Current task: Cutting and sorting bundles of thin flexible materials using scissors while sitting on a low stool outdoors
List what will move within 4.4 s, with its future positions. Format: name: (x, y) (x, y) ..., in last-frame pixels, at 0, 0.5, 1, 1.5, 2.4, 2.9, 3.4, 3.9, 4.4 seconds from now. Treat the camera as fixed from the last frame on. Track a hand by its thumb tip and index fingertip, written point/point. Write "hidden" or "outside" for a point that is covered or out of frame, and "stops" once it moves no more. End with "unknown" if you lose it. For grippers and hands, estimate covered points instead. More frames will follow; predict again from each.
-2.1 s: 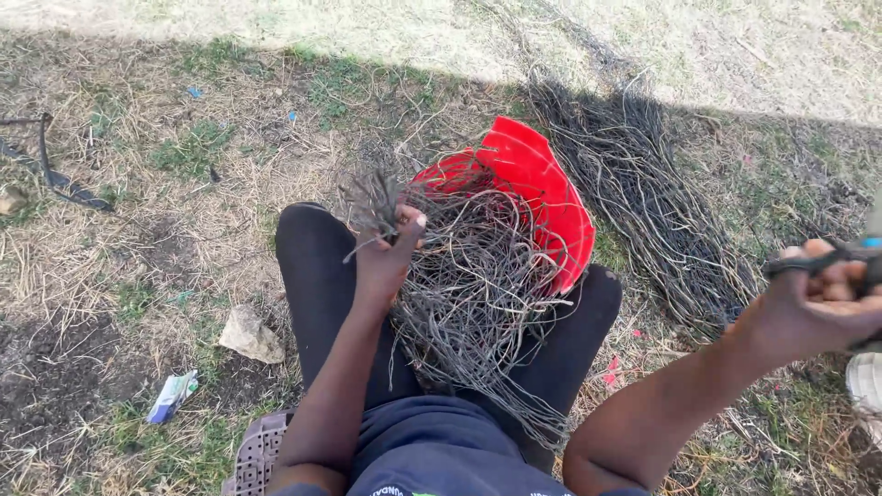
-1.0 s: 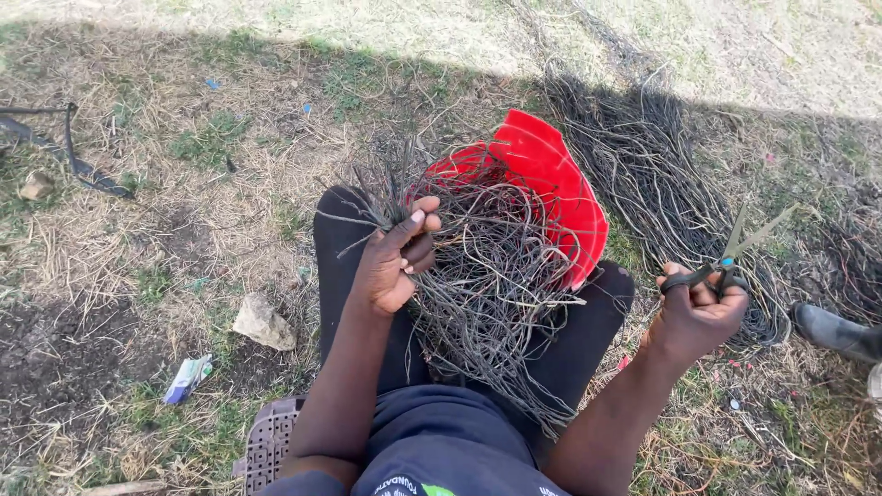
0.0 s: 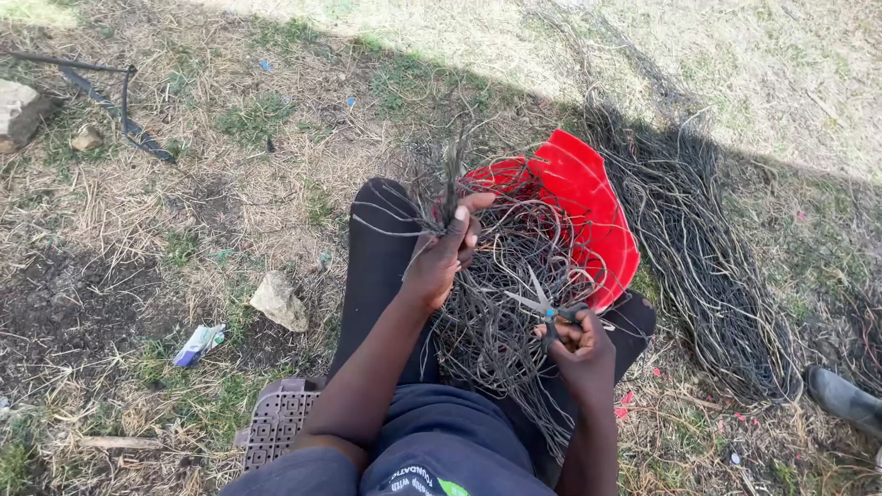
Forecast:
scissors with black handles and blue pivot: (550, 313) (577, 312) (670, 325) (553, 279) (615, 281) (669, 259) outside (641, 231) hidden
small bundle of grey strands: (448, 220) (428, 223) (411, 215) (490, 269) (416, 249) (330, 237) (382, 254) (221, 238) (322, 218)
single long grey strand: hidden hidden (576, 326) (528, 290) (517, 259) (484, 249) (642, 265) (432, 229) outside
left hand: (465, 210)/(492, 198) (437, 203)/(468, 216) (427, 196)/(441, 199) (518, 271)/(520, 291) (447, 224)/(470, 215) (349, 205)/(373, 230) (414, 238)/(424, 254) (215, 208)/(246, 225) (337, 194)/(353, 197)
right hand: (540, 335)/(558, 318) (557, 333)/(580, 318) (632, 327)/(654, 318) (542, 293)/(567, 280) (577, 291)/(604, 272) (611, 288)/(619, 264) (836, 294)/(876, 293) (627, 248)/(638, 233) outside

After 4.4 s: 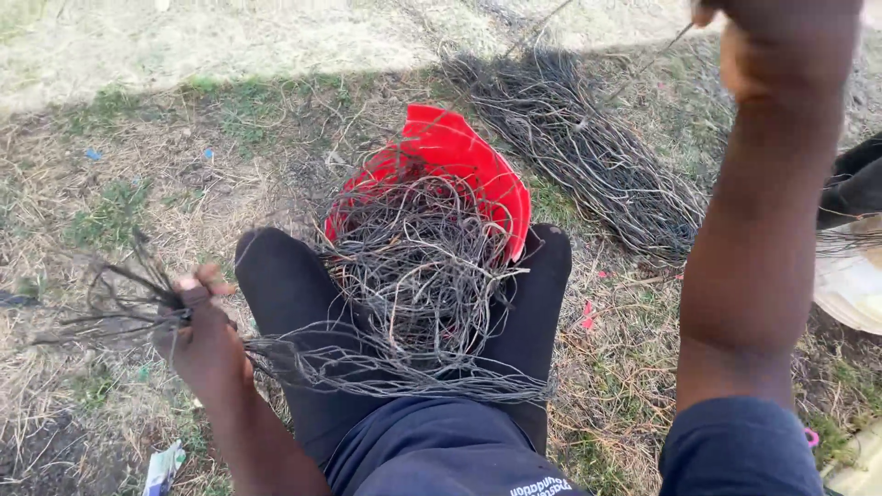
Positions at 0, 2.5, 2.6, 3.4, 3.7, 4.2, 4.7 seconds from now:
scissors with black handles and blue pivot: hidden hidden hidden (600, 223) (582, 230) (579, 233) (479, 350)
small bundle of grey strands: (176, 314) (329, 295) (328, 291) (403, 280) (387, 277) (380, 279) (368, 272)
left hand: (179, 282)/(202, 275) (351, 280)/(374, 277) (351, 275)/(376, 275) (423, 264)/(440, 253) (436, 268)/(441, 257) (415, 254)/(420, 243) (395, 256)/(397, 247)
right hand: (669, 14)/(659, 1) (616, 49)/(630, 14) (601, 59)/(616, 24) (556, 238)/(578, 225) (538, 246)/(558, 231) (532, 247)/(556, 234) (433, 374)/(451, 348)

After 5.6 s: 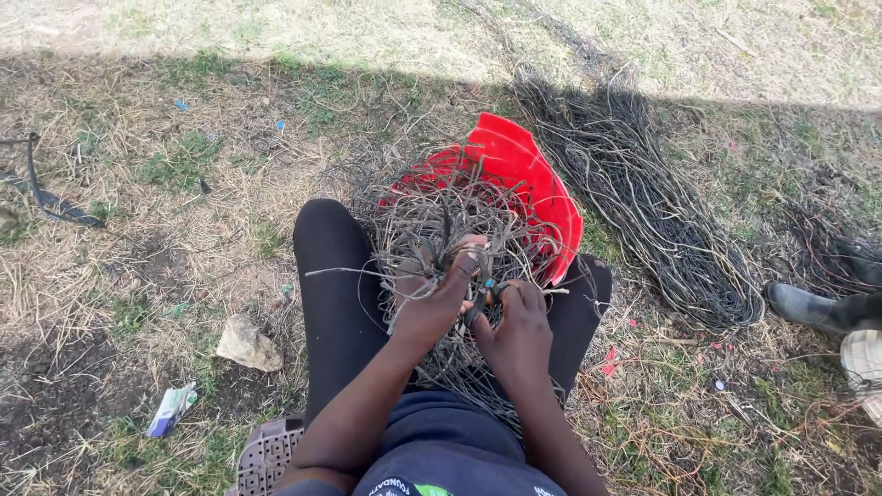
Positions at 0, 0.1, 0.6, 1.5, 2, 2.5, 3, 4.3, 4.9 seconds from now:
left hand: (477, 278)/(446, 258) (476, 286)/(451, 254) (470, 261)/(444, 240) (470, 271)/(453, 242) (460, 247)/(444, 240) (461, 254)/(449, 241) (466, 258)/(462, 241) (455, 256)/(450, 245) (420, 246)/(432, 237)

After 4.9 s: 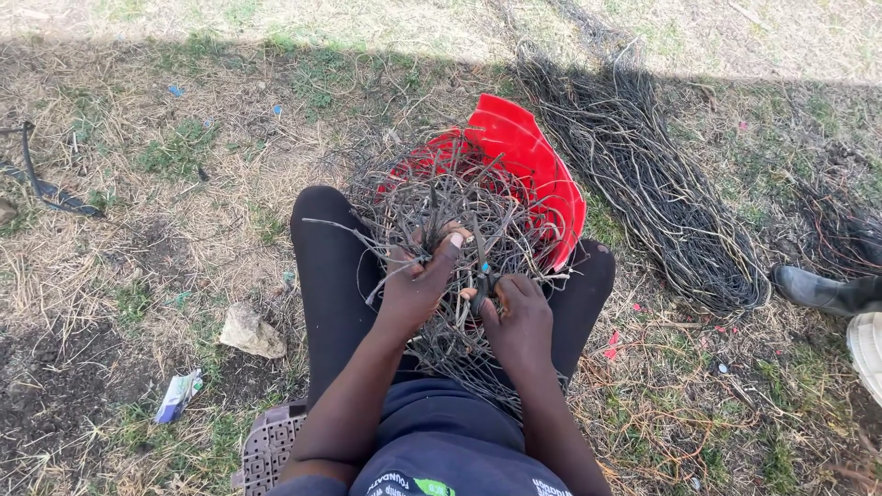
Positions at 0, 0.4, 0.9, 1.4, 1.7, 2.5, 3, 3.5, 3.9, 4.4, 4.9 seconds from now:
scissors with black handles and blue pivot: (485, 270) (476, 273) (479, 276) (559, 242) (567, 241) (492, 272) (482, 261) stops
small bundle of grey strands: (425, 249) (419, 244) (419, 248) (458, 272) (443, 256) (418, 247) (424, 253) (429, 255) (425, 252) (424, 246) (436, 259)
left hand: (420, 235)/(433, 225) (455, 233)/(458, 228) (456, 233)/(442, 213) (483, 251)/(474, 239) (482, 253)/(476, 246) (454, 226)/(456, 231) (463, 221)/(457, 234) (466, 234)/(459, 232) (460, 236)/(454, 227) stops
right hand: (484, 293)/(493, 297) (468, 297)/(486, 297) (472, 298)/(488, 292) (511, 259)/(537, 242) (510, 260)/(542, 245) (454, 286)/(484, 263) (467, 283)/(492, 279) (478, 285)/(494, 282) (478, 283)/(492, 286) (458, 286)/(486, 294) (469, 284)/(491, 281)

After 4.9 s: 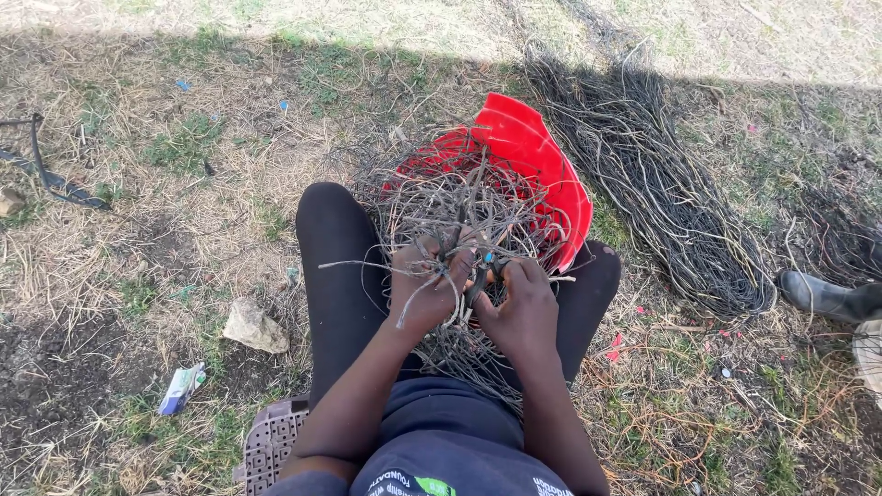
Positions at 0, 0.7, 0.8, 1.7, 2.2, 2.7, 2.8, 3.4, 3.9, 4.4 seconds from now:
scissors with black handles and blue pivot: (488, 259) (496, 257) (492, 257) (492, 258) (478, 261) (478, 260) (479, 259) (544, 238) (569, 239) (573, 242)
small bundle of grey strands: (441, 258) (422, 244) (419, 242) (422, 242) (424, 245) (420, 244) (420, 243) (440, 252) (456, 268) (460, 268)
left hand: (463, 237)/(460, 226) (454, 235)/(450, 223) (452, 235)/(448, 222) (444, 244)/(442, 212) (451, 237)/(439, 213) (454, 234)/(440, 218) (453, 238)/(444, 222) (473, 243)/(473, 238) (471, 253)/(473, 241) (470, 252)/(466, 238)
right hand: (473, 283)/(495, 281) (469, 277)/(496, 282) (470, 281)/(494, 281) (470, 279)/(493, 282) (465, 287)/(488, 287) (478, 285)/(490, 282) (480, 285)/(488, 282) (498, 264)/(523, 246) (516, 254)/(546, 245) (516, 253)/(549, 245)

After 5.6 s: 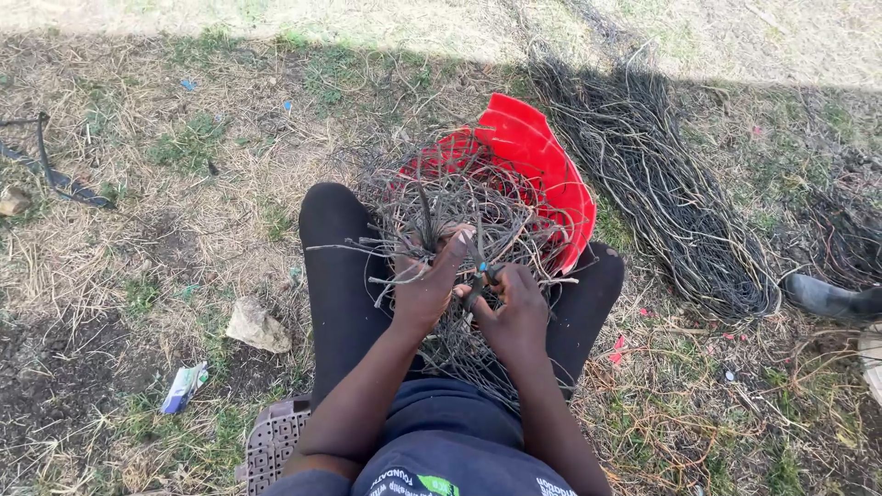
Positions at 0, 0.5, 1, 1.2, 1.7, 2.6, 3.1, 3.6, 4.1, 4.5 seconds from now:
small bundle of grey strands: (427, 251) (433, 249) (422, 244) (422, 243) (427, 245) (428, 249) (419, 244) (411, 238) (427, 246) (426, 245)
left hand: (463, 241)/(440, 225) (409, 247)/(440, 234) (400, 250)/(450, 231) (404, 251)/(453, 232) (398, 250)/(448, 236) (414, 247)/(455, 231) (450, 242)/(446, 214) (452, 229)/(454, 230) (466, 221)/(427, 218) (463, 230)/(443, 226)
right hand: (465, 287)/(491, 286) (477, 284)/(495, 285) (483, 285)/(498, 283) (471, 289)/(495, 284) (482, 294)/(498, 292) (472, 289)/(491, 290) (464, 291)/(484, 302) (463, 294)/(477, 295) (479, 289)/(495, 289) (486, 287)/(494, 287)

